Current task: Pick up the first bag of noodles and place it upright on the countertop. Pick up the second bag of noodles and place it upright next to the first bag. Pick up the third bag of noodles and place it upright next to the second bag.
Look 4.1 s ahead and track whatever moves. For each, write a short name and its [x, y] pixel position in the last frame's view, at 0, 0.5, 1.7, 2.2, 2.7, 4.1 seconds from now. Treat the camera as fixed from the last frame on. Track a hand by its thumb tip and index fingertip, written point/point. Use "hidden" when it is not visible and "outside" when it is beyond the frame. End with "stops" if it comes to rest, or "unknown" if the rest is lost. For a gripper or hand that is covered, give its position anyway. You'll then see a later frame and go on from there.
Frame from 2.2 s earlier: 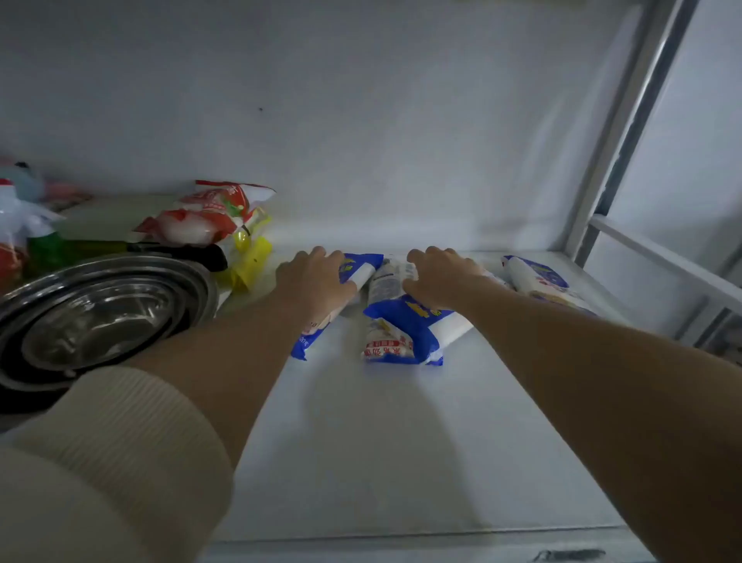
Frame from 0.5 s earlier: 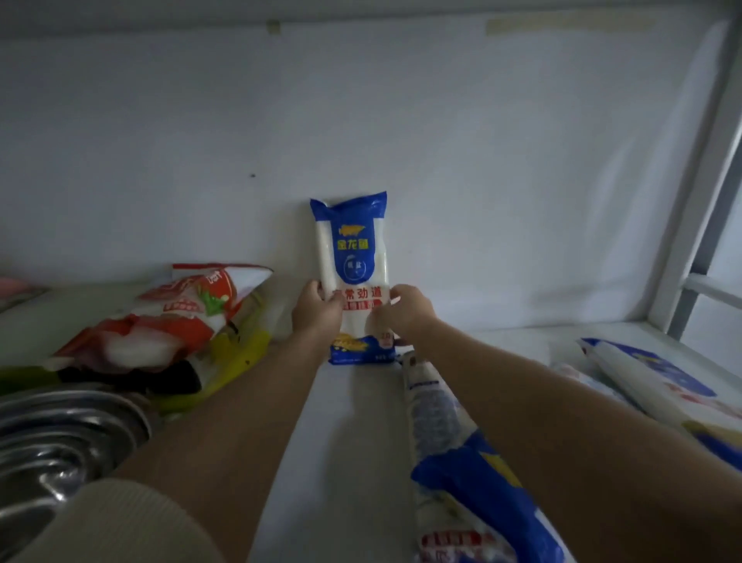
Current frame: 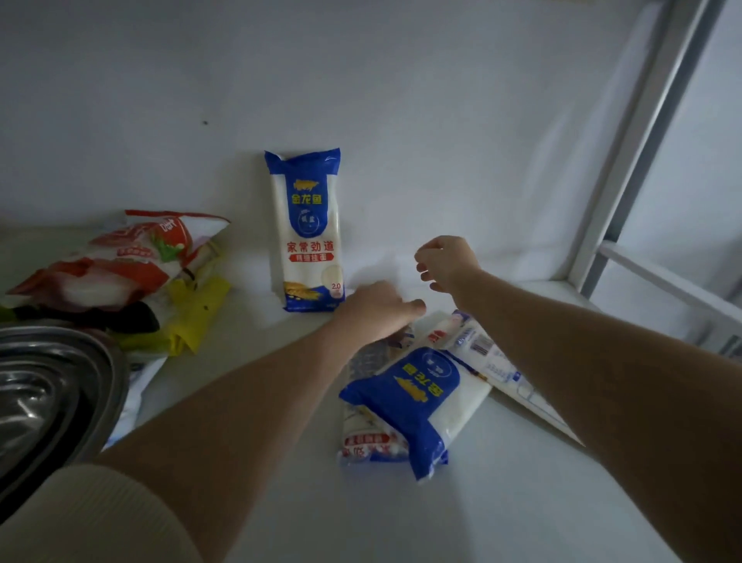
blue and white noodle bag: [427, 385] [424, 376] [393, 205] [384, 232] [391, 238] [391, 238]
blue and white noodle bag: [371, 371] [371, 371] [371, 371] [371, 371] [392, 382] [418, 264]
left hand: [429, 304]/[402, 326] [442, 370]/[427, 357] [377, 219]/[368, 211] [350, 246]/[351, 263] [367, 326]/[352, 345] [396, 259]/[401, 265]
right hand: [424, 261]/[414, 261] [448, 300]/[419, 296] [405, 223]/[403, 216] [398, 248]/[397, 245] [399, 335]/[410, 338] [406, 261]/[410, 248]

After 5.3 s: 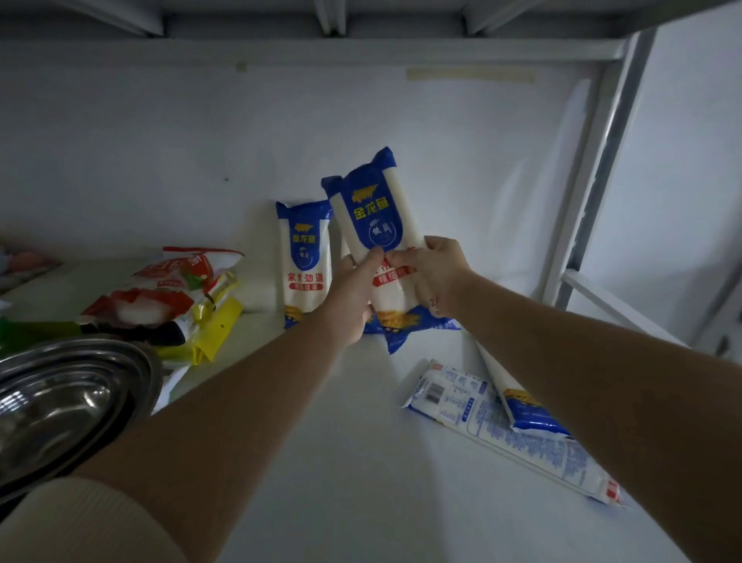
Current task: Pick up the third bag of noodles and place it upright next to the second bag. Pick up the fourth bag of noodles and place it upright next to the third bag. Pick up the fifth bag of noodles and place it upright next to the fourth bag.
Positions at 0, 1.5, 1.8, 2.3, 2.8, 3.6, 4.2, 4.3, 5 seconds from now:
blue and white noodle bag: [386, 250] [417, 265] stops
blue and white noodle bag: [518, 395] [518, 395] [524, 383] [489, 303] [467, 276] [470, 273] [466, 263] stops
blue and white noodle bag: [508, 432] [508, 432] [508, 432] [508, 432] [508, 432] [508, 432] [503, 416] [500, 413] [500, 270]
left hand: [385, 252]/[379, 254] [473, 323]/[466, 339] [505, 349]/[482, 347] [475, 287]/[477, 282] [449, 259]/[447, 272] [462, 285]/[455, 286] [478, 429]/[511, 394] [488, 422]/[511, 394] [496, 280]/[500, 278]
right hand: [386, 258]/[394, 254] [500, 300]/[500, 296] [532, 349]/[533, 353] [514, 282]/[518, 287] [492, 275]/[484, 267] [495, 272]/[493, 263] [522, 357]/[515, 346] [524, 358]/[515, 348] [529, 255]/[522, 266]

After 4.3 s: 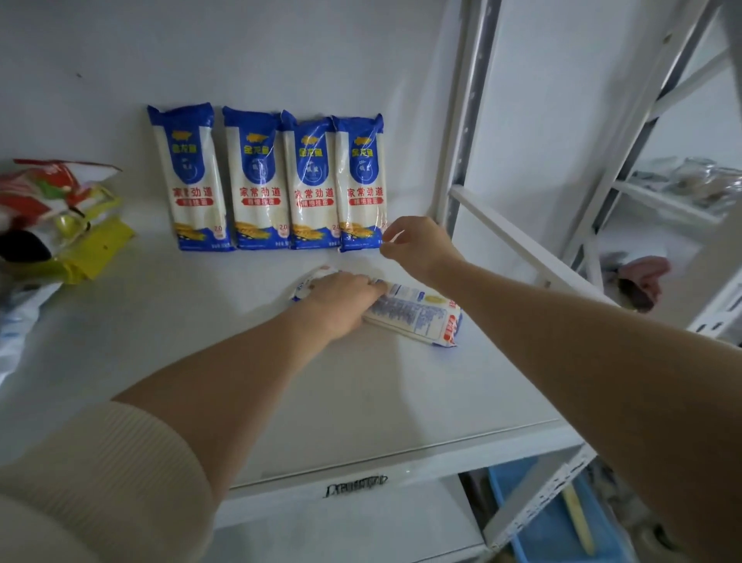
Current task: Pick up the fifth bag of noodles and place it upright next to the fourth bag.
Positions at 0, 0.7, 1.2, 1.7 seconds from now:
blue and white noodle bag: [383, 305] [374, 172] [411, 174] [415, 185]
left hand: [363, 307]/[385, 284] [363, 175]/[371, 177] [408, 178]/[400, 167] [401, 181]/[399, 181]
right hand: [384, 244]/[381, 238] [385, 147]/[383, 160] [428, 172]/[425, 169] [432, 185]/[432, 177]

